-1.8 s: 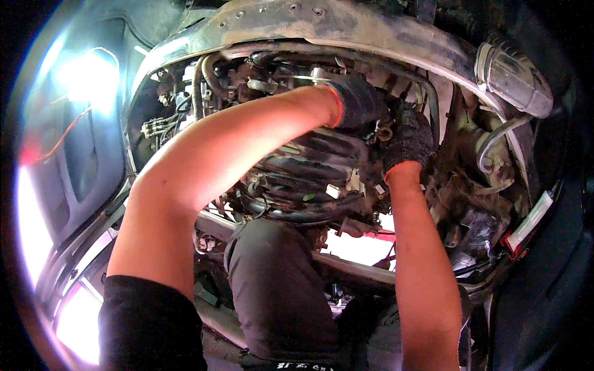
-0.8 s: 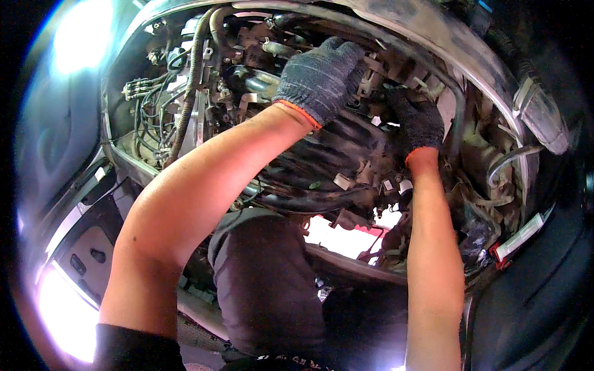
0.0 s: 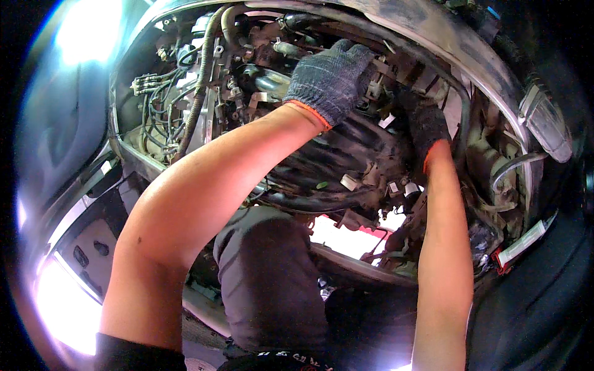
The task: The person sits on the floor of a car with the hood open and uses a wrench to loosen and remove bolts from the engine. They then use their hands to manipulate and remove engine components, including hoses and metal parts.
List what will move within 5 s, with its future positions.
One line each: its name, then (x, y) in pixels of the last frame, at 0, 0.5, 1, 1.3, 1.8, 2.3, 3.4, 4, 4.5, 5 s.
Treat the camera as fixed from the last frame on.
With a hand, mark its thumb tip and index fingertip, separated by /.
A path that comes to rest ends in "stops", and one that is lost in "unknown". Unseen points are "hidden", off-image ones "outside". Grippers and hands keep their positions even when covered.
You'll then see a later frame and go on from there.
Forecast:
black rubber hose: (397, 96) (396, 89) (397, 106) (394, 106) (391, 105) (390, 106) (398, 112) (393, 105) (416, 119) hidden
left hand: (367, 67)/(364, 57) (369, 70)/(364, 58) (368, 66)/(362, 59) (369, 67)/(364, 58) (368, 68)/(364, 57) (366, 68)/(367, 57) (375, 69)/(373, 54) (370, 69)/(366, 57) (373, 74)/(374, 60) (376, 87)/(390, 57)
right hand: (398, 101)/(392, 95) (394, 86)/(387, 86) (400, 121)/(391, 110) (397, 119)/(388, 109) (399, 100)/(389, 100) (398, 115)/(387, 106) (393, 120)/(398, 110) (392, 115)/(390, 104) (411, 124)/(418, 113) (382, 79)/(381, 71)

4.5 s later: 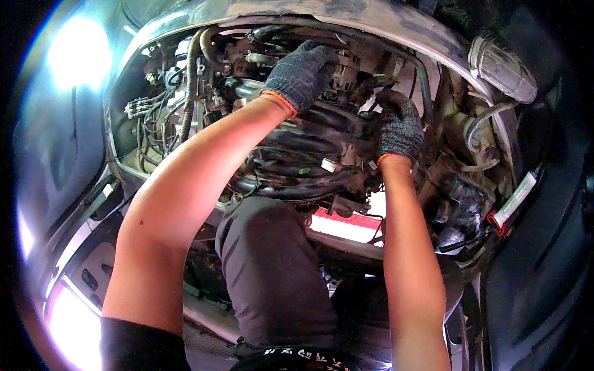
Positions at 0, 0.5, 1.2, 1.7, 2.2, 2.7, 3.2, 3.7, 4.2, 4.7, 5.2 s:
black rubber hose: (381, 100) hidden hidden hidden hidden hidden hidden (359, 105) (366, 107) (365, 108) (359, 105)
left hand: (332, 68)/(331, 55) (337, 78)/(344, 50) (337, 72)/(334, 52) (340, 77)/(343, 60) (342, 83)/(340, 66) (278, 54)/(276, 48) (398, 243)/(405, 225) (309, 78)/(307, 59) (318, 81)/(312, 68) (323, 81)/(317, 67) (317, 81)/(313, 66)
right hand: (377, 105)/(383, 95) (345, 72)/(344, 65) (374, 98)/(375, 96) (362, 58)/(358, 57) (374, 88)/(362, 74) (279, 235)/(270, 200) (410, 247)/(409, 235) (361, 107)/(371, 103) (357, 106)/(362, 106) (363, 108)/(364, 106) (353, 105)/(366, 103)

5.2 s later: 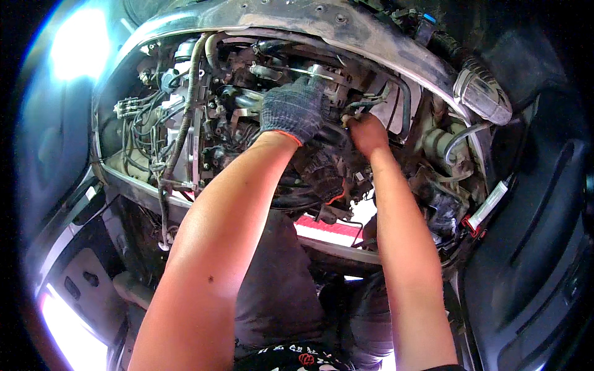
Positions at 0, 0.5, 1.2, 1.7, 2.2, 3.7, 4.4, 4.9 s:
black rubber hose: (349, 120) (356, 118) (357, 121) (367, 118) (364, 117) (358, 125) hidden hidden
left hand: (318, 96)/(315, 81) (321, 96)/(320, 78) (326, 100)/(320, 83) (322, 99)/(319, 81) (325, 99)/(321, 80) (328, 98)/(325, 80) (339, 100)/(341, 92) (336, 99)/(337, 87)
right hand: (344, 120)/(355, 118) (353, 120)/(359, 121) (355, 119)/(361, 119) (357, 115)/(362, 113) (358, 120)/(364, 113) (355, 123)/(362, 118) (387, 119)/(388, 119) (396, 117)/(398, 117)

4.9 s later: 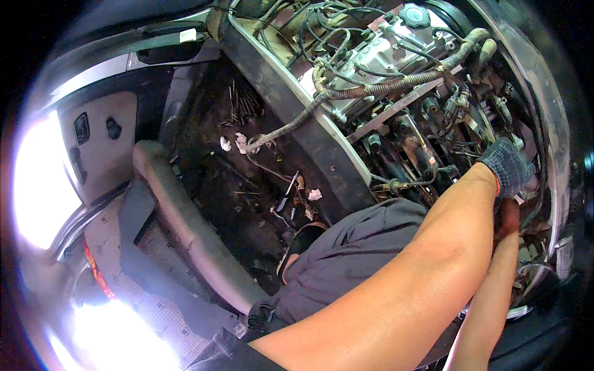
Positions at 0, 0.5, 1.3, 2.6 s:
metal socket wrench: (290, 188) (290, 188) (290, 188) (281, 229)
left hand: (516, 176)/(518, 166) (514, 164)/(512, 156) (288, 207)/(281, 194) (281, 220)/(287, 224)
right hand: (502, 199)/(502, 199) (499, 174)/(493, 170) (443, 243)/(445, 233) (275, 247)/(286, 240)

